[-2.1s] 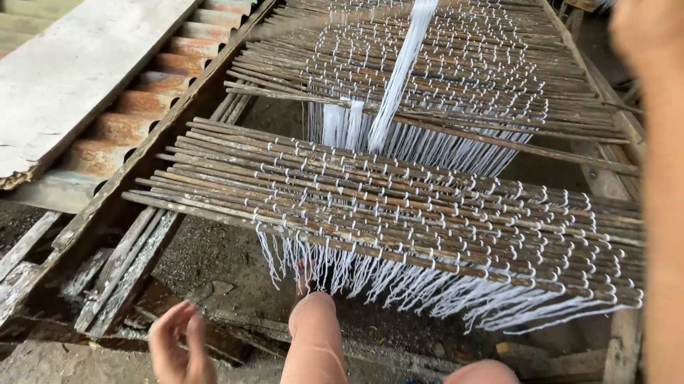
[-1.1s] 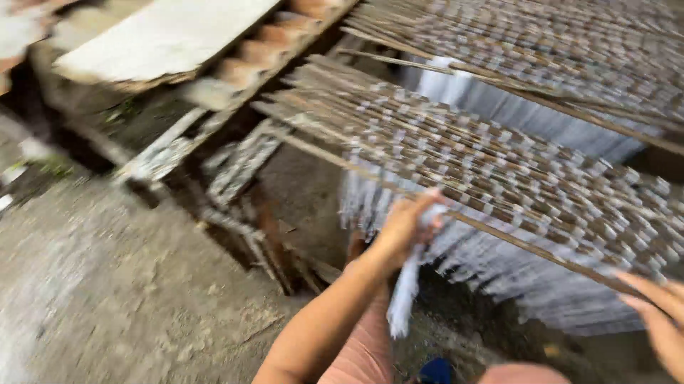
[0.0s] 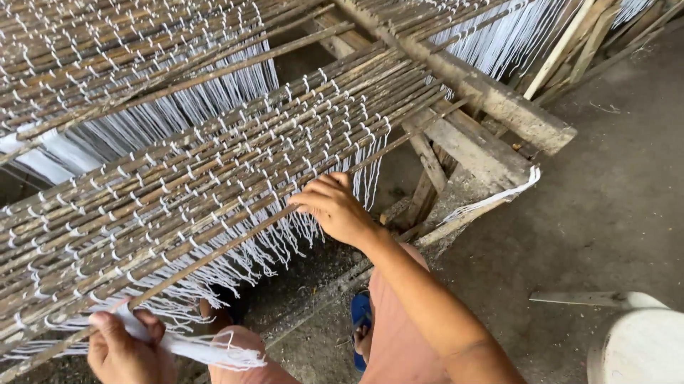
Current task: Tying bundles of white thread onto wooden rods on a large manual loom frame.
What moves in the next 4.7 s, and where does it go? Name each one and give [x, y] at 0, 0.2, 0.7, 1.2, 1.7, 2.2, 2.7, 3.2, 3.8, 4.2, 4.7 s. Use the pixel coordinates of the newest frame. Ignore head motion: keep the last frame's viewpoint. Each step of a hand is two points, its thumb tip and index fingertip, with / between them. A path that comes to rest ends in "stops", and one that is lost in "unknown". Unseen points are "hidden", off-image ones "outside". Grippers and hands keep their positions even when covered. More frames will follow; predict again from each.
brown wooden rod: [230, 246] [234, 238] [205, 261] [208, 265] [203, 266] [206, 265] [201, 267] [243, 248] [250, 242] [252, 242] [202, 263]
white thread bundle: [182, 343] [209, 321] [239, 291] [238, 309] [226, 296] [221, 293] [213, 294] [195, 328] [185, 327] [201, 322] [203, 301]
left hand: [95, 313]/[129, 301] [132, 291]/[167, 272] [225, 273]/[208, 273] [213, 281]/[219, 275] [213, 279]/[219, 278] [213, 281]/[217, 280] [202, 287]/[201, 284] [181, 298]/[186, 299] [175, 297]/[183, 298] [193, 297]/[201, 300] [200, 288]/[198, 285]
right hand: [299, 210]/[289, 203] [295, 207]/[284, 203] [300, 218]/[293, 204] [229, 271]/[223, 262] [219, 279]/[219, 269] [222, 281]/[221, 269] [229, 265]/[225, 258] [273, 239]/[262, 253] [393, 161]/[394, 164] [404, 147]/[392, 166] [272, 309]/[281, 321]

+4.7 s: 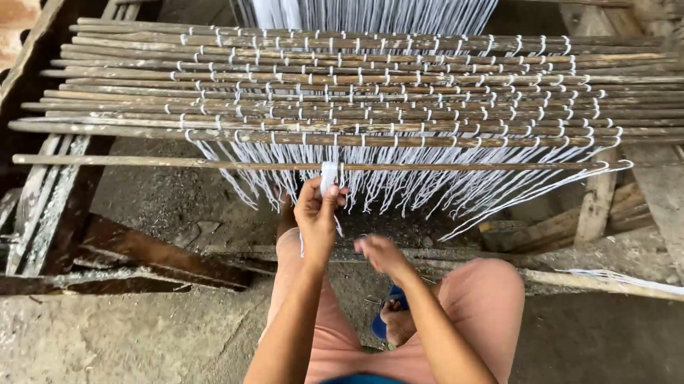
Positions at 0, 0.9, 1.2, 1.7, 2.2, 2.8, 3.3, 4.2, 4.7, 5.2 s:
brown wooden rod: [347, 166] [354, 171] [386, 169] [389, 169] [359, 164] [355, 162] [356, 164] [385, 167] [381, 166] [360, 164]
white thread bundle: [330, 197] [323, 192] [320, 207] [322, 207] [333, 202] [332, 195] [330, 197] [310, 206] [310, 203] [317, 197]
left hand: [335, 186]/[334, 182] [323, 184]/[326, 182] [320, 184]/[319, 178] [322, 183]/[322, 178] [326, 180]/[333, 182] [325, 183]/[333, 184] [325, 184]/[332, 188] [301, 175]/[305, 185] [303, 176]/[309, 185] [309, 184]/[318, 183]
right hand: [360, 239]/[359, 253] [363, 174]/[355, 183] [490, 171]/[473, 174] [535, 186]/[495, 188] [367, 272]/[366, 277] [353, 164]/[349, 169] [356, 174]/[352, 173] [448, 170]/[430, 173] [482, 174]/[442, 189] [352, 289]/[361, 299]

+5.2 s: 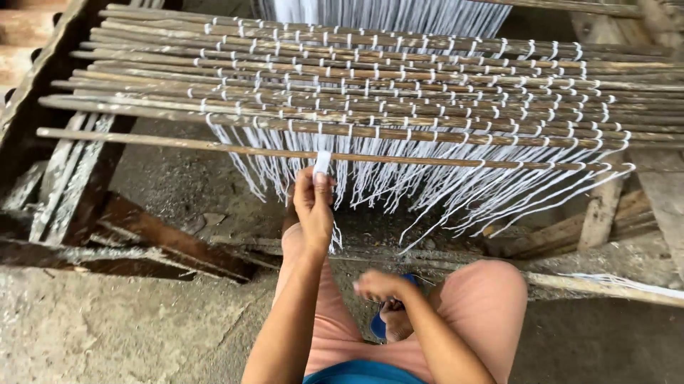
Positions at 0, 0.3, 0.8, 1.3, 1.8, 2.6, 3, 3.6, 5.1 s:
brown wooden rod: [369, 159] [369, 158] [362, 157] [363, 155] [361, 155] [361, 166] [371, 167] [369, 167] [353, 164]
white thread bundle: [325, 190] [326, 185] [324, 181] [323, 181] [318, 187] [314, 203] [317, 202] [319, 211] [314, 192]
left hand: [319, 176]/[327, 176] [321, 176]/[325, 174] [322, 176]/[323, 175] [324, 179]/[325, 179] [305, 174]/[309, 176] [311, 183]/[323, 181] [314, 181]/[327, 179] [312, 184]/[325, 186] [303, 174]/[311, 175]
right hand: [353, 285]/[361, 296] [324, 175]/[325, 165] [326, 174]/[329, 163] [331, 166]/[331, 161] [356, 163]/[356, 162] [358, 169]/[346, 174] [427, 171]/[412, 180] [409, 199]/[388, 214] [349, 165]/[351, 165]

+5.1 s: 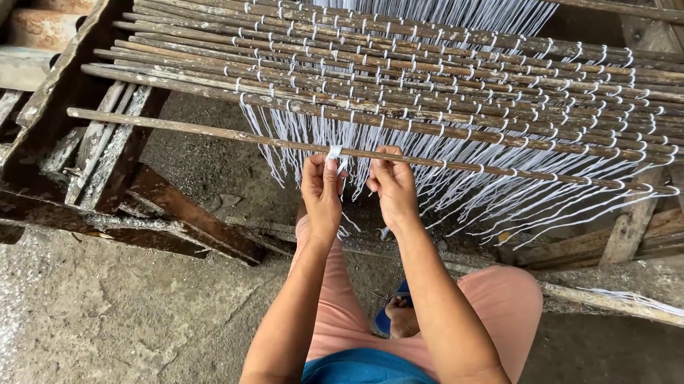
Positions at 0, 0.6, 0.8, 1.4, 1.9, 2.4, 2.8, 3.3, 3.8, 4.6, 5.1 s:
brown wooden rod: [379, 156] [379, 158] [382, 159] [390, 164] [383, 168] [378, 167] [383, 168] [382, 165] [380, 167] [375, 163] [372, 168]
white thread bundle: [338, 181] [334, 189] [331, 191] [327, 183] [328, 182] [331, 192] [337, 199] [317, 176] [319, 177] [309, 178] [289, 181]
left hand: [329, 162]/[336, 164] [337, 173]/[338, 172] [318, 162]/[318, 164] [328, 171]/[330, 177] [330, 169]/[346, 175] [331, 164]/[349, 165] [335, 166]/[349, 166] [320, 175]/[328, 167] [310, 176]/[314, 175] [312, 179]/[317, 180] [289, 170]/[293, 171]
right hand: [375, 157]/[377, 157] [349, 165]/[351, 167] [369, 162]/[371, 161] [356, 190]/[339, 151] [358, 169]/[343, 165] [413, 166]/[377, 182] [362, 229]/[360, 245] [374, 281]/[390, 288] [325, 168]/[324, 163] [345, 158]/[345, 162] [341, 173]/[328, 157]

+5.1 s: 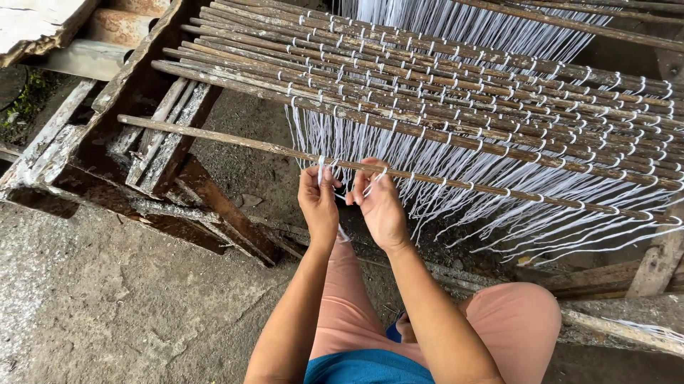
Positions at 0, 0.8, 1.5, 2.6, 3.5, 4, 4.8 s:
brown wooden rod: [406, 175] [405, 174] [392, 173] [380, 172] [381, 173] [377, 176] [374, 176]
white thread bundle: [326, 181] [317, 182] [314, 182] [298, 185] [317, 194] [295, 170] [304, 180]
left hand: [326, 171]/[329, 173] [307, 159]/[322, 170] [303, 167]/[315, 166] [269, 164]/[274, 165] [278, 170]/[286, 167] [259, 177]/[263, 174] [237, 160]/[243, 161]
right hand: [377, 177]/[366, 162] [365, 171]/[340, 175] [351, 268]/[361, 265] [315, 180]/[311, 182] [350, 241]/[351, 248] [336, 253]/[344, 250] [294, 186]/[281, 185]

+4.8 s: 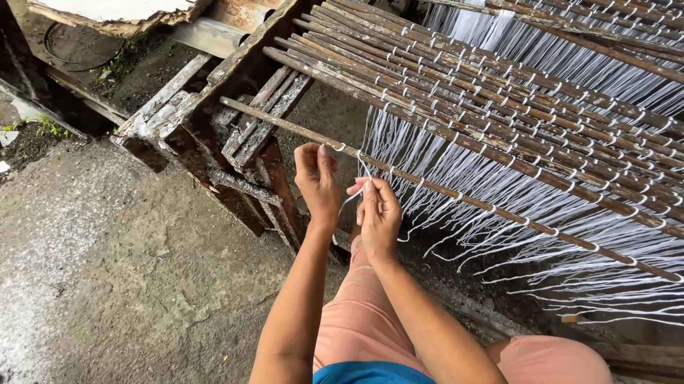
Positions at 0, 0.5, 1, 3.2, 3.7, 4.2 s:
brown wooden rod: [449, 193] [449, 193] [456, 196] [525, 176] stops
white thread bundle: [358, 181] [461, 227] stops
grey-brown wooden rod: hidden hidden hidden [581, 40] [570, 73] [554, 124]
white thread bundle: [496, 31] [496, 31] [496, 31] [509, 27] [495, 105] [467, 253]
left hand: [321, 149]/[324, 152] [319, 162]/[314, 151] [337, 166]/[359, 149] unknown
right hand: [370, 184]/[357, 181] [343, 239]/[345, 214] [424, 327]/[420, 312] [629, 57]/[623, 50] unknown

